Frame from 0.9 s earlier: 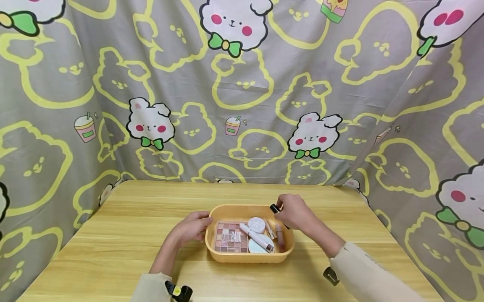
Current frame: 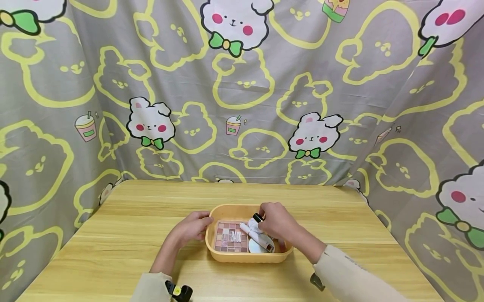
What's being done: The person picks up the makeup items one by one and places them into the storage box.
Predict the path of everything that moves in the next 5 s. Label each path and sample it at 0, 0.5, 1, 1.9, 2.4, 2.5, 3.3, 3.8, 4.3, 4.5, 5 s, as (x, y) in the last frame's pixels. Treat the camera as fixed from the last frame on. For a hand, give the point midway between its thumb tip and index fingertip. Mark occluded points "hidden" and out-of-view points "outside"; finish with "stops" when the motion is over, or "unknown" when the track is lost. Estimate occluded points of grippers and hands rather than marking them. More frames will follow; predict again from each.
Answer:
black mascara tube with gold band: (260, 220) (252, 226) (248, 231) (248, 234) (247, 236) (247, 236) (246, 237) (247, 237) (247, 238) (247, 239) (246, 243)
right hand: (262, 225) (254, 231) (249, 237) stops

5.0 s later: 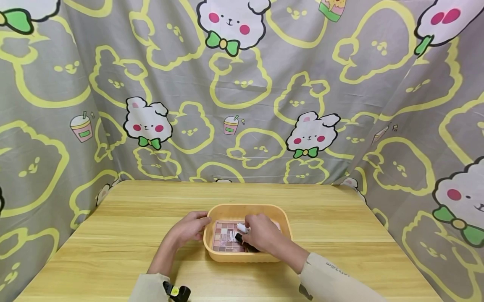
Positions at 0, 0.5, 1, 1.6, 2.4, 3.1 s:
right hand: (245, 236) (244, 236) (253, 219) (287, 201) (285, 213) (284, 216)

